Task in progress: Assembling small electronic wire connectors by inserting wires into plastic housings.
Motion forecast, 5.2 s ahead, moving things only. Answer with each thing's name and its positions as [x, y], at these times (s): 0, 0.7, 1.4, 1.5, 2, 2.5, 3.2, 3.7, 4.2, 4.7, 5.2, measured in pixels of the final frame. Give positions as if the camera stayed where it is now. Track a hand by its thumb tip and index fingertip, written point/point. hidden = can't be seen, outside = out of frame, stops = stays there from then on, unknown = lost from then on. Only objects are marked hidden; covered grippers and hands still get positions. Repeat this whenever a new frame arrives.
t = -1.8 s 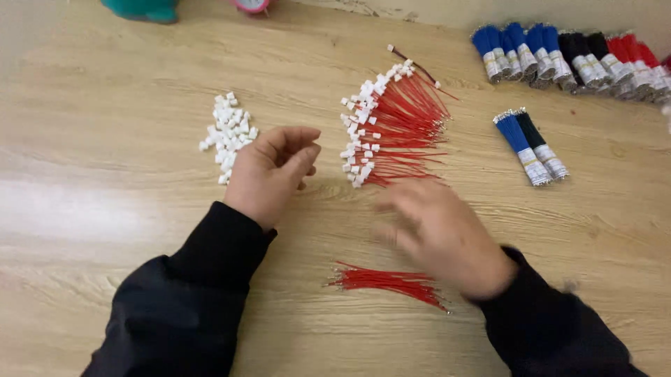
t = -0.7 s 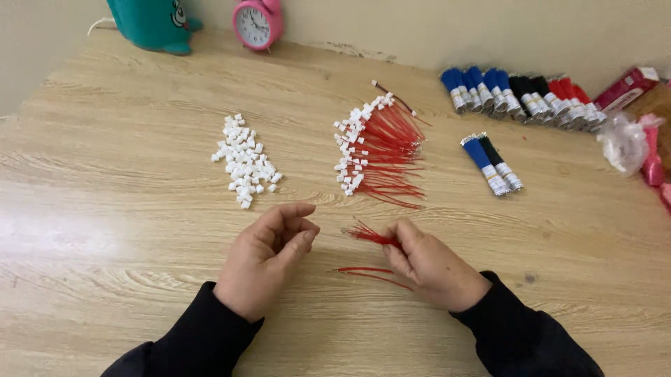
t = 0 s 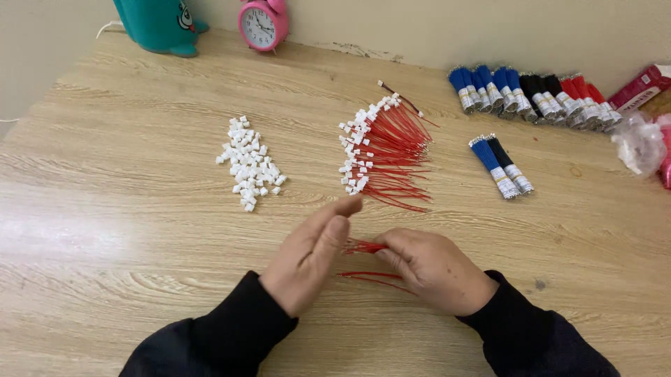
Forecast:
bunch of red wires: [372, 247] [409, 214] [383, 182] [380, 178] [365, 160] [390, 166] [388, 175] [386, 175] [385, 176] [380, 180] [378, 168]
left hand: [344, 221]/[361, 198] [373, 285]/[392, 265] [389, 211]/[381, 177] [375, 198]/[376, 173] [285, 181]/[281, 176] [337, 173]/[340, 167] [351, 178]/[360, 178] [349, 181]/[358, 182] [348, 180]/[357, 181] [353, 182]/[359, 180] [308, 160]/[311, 148]
right hand: [377, 255]/[368, 246] [410, 224]/[397, 222] [376, 233]/[373, 237] [367, 214]/[351, 217] [357, 167]/[357, 169] [374, 176]/[370, 176] [370, 184]/[370, 179] [371, 185]/[372, 182] [371, 183]/[373, 181] [364, 184]/[366, 182] [374, 175]/[372, 172]

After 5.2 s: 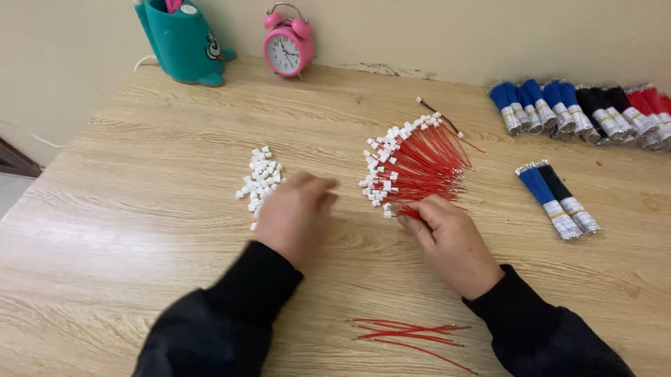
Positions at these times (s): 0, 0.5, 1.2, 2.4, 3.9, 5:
bunch of red wires: [410, 213] [441, 193] [519, 166] [424, 220] [426, 219] [423, 228]
left hand: [333, 197]/[336, 184] [306, 199]/[302, 198] [389, 220]/[391, 219] [388, 220]/[390, 217] [375, 214]/[383, 207] [383, 222]/[388, 215]
right hand: [405, 219]/[404, 215] [433, 195]/[423, 193] [505, 164]/[487, 158] [402, 221]/[397, 218] [406, 222]/[399, 218] [404, 231]/[405, 227]

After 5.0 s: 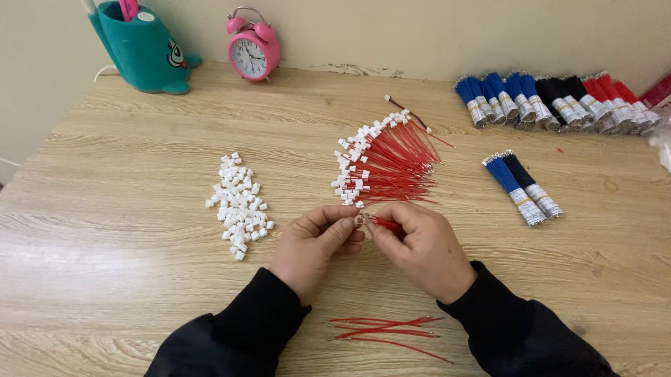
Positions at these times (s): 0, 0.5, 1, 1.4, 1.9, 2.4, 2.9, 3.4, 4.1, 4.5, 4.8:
bunch of red wires: [388, 224] [383, 226] [445, 174] [398, 187] [387, 204] [385, 217] [386, 216] [385, 219] [379, 221] [376, 224] [373, 227]
white connector housing: [358, 221] [360, 222] [361, 204] [340, 209] [340, 209] hidden hidden hidden hidden hidden hidden
left hand: [351, 221]/[357, 213] [356, 222]/[360, 213] [353, 209]/[360, 201] [271, 222]/[279, 209] [277, 224]/[275, 221] [359, 225]/[359, 220] [345, 220]/[348, 210] [344, 215]/[352, 213] [343, 214]/[353, 216] [347, 216]/[352, 216] [353, 218]/[356, 219]
right hand: [370, 228]/[370, 224] [366, 228]/[365, 225] [436, 171]/[428, 170] [397, 194]/[391, 199] [382, 208]/[377, 211] [367, 223]/[362, 213] [370, 223]/[363, 214] [366, 228]/[362, 218] [364, 223]/[366, 218] [365, 227]/[365, 223] [362, 229]/[364, 224]

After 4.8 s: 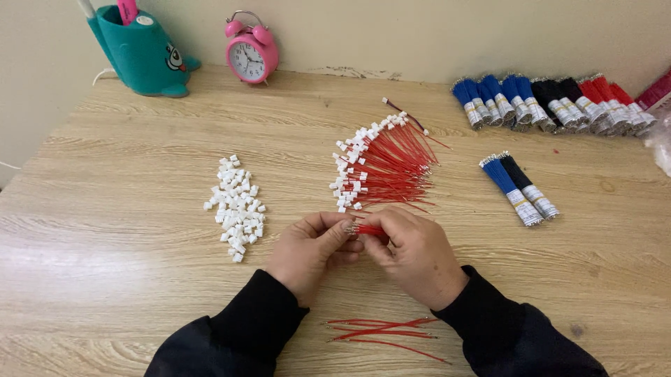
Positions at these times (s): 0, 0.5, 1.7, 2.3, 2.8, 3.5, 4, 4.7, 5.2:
bunch of red wires: [371, 230] [390, 208] [401, 206] [386, 213] [388, 217] [388, 217] [385, 221] [373, 232] [374, 221]
white connector housing: [349, 228] hidden [336, 221] hidden hidden hidden hidden hidden hidden
white connector housing: hidden hidden hidden hidden hidden [349, 220] [353, 222] [354, 230] [343, 235]
left hand: [351, 221]/[354, 222] [349, 218]/[348, 213] [260, 213]/[257, 211] [347, 217]/[351, 214] [353, 220]/[357, 220] [342, 217]/[351, 214] [345, 216]/[355, 215] [349, 219]/[359, 224] [346, 212]/[350, 217]
right hand: [360, 232]/[362, 227] [389, 210]/[375, 199] [393, 206]/[384, 210] [373, 218]/[371, 227] [371, 220]/[368, 222] [370, 225]/[366, 220] [372, 227]/[368, 221] [368, 237]/[365, 231] [365, 228]/[360, 217]

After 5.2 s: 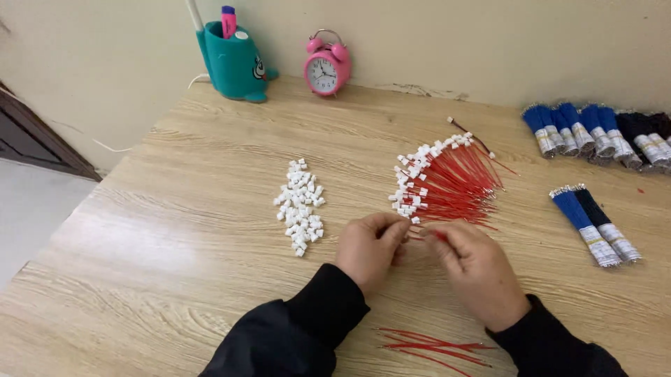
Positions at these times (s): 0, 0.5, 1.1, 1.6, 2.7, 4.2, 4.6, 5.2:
bunch of red wires: [438, 236] [484, 203] [425, 242] [439, 228] [452, 236] [461, 217] [484, 202] [437, 231]
left hand: [408, 223]/[411, 229] [329, 200]/[330, 192] [326, 206]/[322, 203] [412, 235]/[412, 227] [406, 233]/[412, 226] [404, 233]/[408, 227] [343, 218]/[325, 208] [386, 224]/[388, 217]
right hand: [429, 241]/[423, 230] [473, 213]/[472, 209] [419, 247]/[414, 243] [434, 233]/[428, 237] [432, 241]/[430, 235] [455, 222]/[445, 217] [478, 209]/[476, 206] [432, 231]/[425, 231]

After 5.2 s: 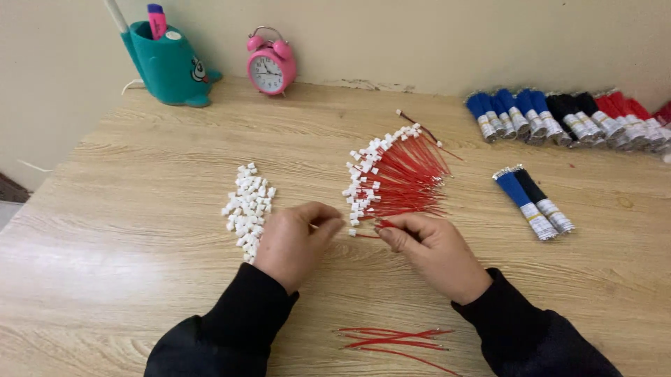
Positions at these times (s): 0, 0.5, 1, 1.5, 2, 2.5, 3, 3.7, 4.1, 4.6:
bunch of red wires: [387, 224] [388, 226] [404, 224] [403, 226] [394, 231] [428, 197] [414, 198] [383, 227] [380, 229] [392, 222]
white connector housing: hidden hidden [363, 225] [367, 227] [372, 228] [361, 228] [349, 228] hidden hidden hidden
left hand: [339, 222]/[341, 215] [370, 232]/[369, 227] [356, 218]/[364, 217] [362, 221]/[369, 219] [367, 228]/[371, 225] [355, 221]/[356, 218] [275, 236]/[272, 234] [365, 233]/[364, 227] [368, 231]/[366, 227] [370, 228]/[371, 225]
right hand: [382, 224]/[376, 225] [379, 225]/[372, 225] [384, 229]/[382, 226] [386, 230]/[382, 226] [377, 232]/[376, 229] [423, 198]/[414, 191] [411, 203]/[408, 210] [376, 227]/[367, 232] [377, 231]/[369, 236] [377, 228]/[373, 226]

